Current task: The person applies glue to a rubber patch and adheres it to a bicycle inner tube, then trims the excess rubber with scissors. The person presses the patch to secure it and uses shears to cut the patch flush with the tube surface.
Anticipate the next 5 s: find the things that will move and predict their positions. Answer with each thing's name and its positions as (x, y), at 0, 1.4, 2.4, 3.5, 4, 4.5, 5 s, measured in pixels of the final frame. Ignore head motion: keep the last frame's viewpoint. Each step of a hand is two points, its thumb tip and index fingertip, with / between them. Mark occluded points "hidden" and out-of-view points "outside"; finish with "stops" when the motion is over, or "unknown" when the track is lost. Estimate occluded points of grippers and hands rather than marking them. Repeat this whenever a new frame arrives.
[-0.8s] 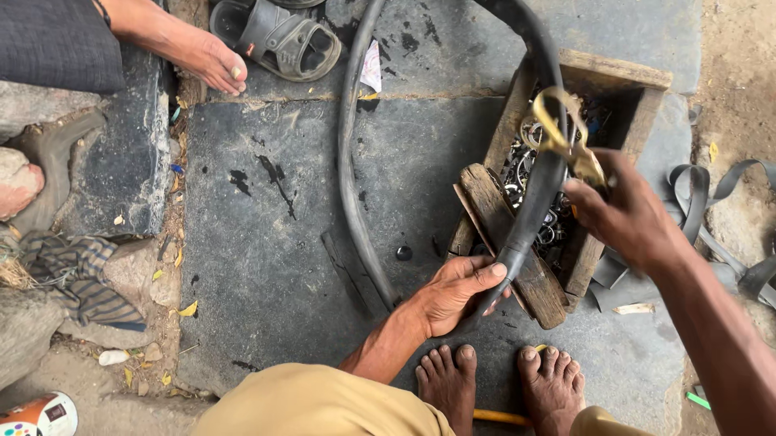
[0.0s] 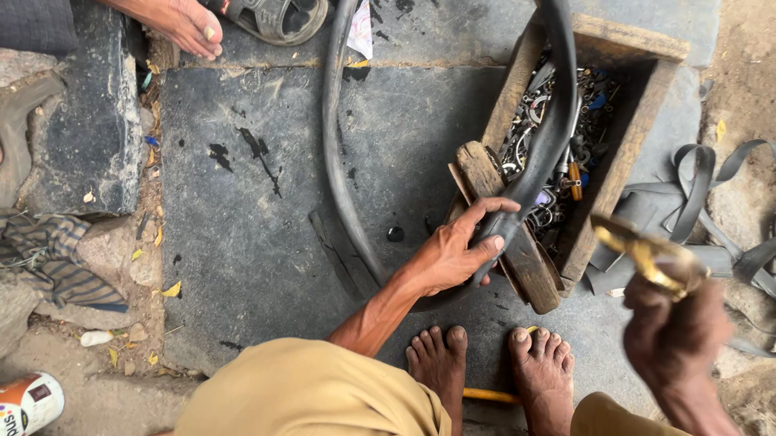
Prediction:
brass-handled shears: (652, 259) (598, 224) (593, 212) (571, 200) (556, 235) (571, 229) (566, 228)
black bicycle inner tube: (540, 170) (533, 165) (533, 159) (534, 161) (531, 163) (525, 162) (527, 158)
left hand: (502, 244)/(512, 209) (500, 238)/(506, 193) (505, 226)/(512, 189) (507, 236)/(511, 184) (505, 236)/(507, 180) (506, 226)/(511, 186) (498, 225)/(503, 185)
right hand: (641, 271)/(637, 257) (581, 248)/(601, 243) (626, 250)/(632, 246) (591, 233)/(603, 241) (579, 246)/(592, 254) (597, 255)/(604, 249) (594, 263)/(611, 262)

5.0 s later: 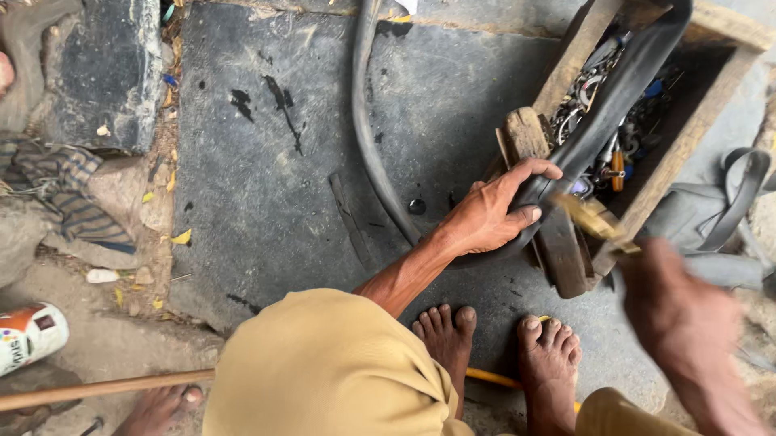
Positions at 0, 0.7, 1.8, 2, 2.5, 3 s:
brass-handled shears: (604, 230) (601, 230) (688, 244) (595, 229) (596, 224) (635, 223)
right hand: (629, 271)/(646, 272) (615, 263)/(641, 270) (624, 254)/(640, 258) (609, 260)/(635, 258) (608, 259)/(628, 257) (615, 247)/(628, 237)

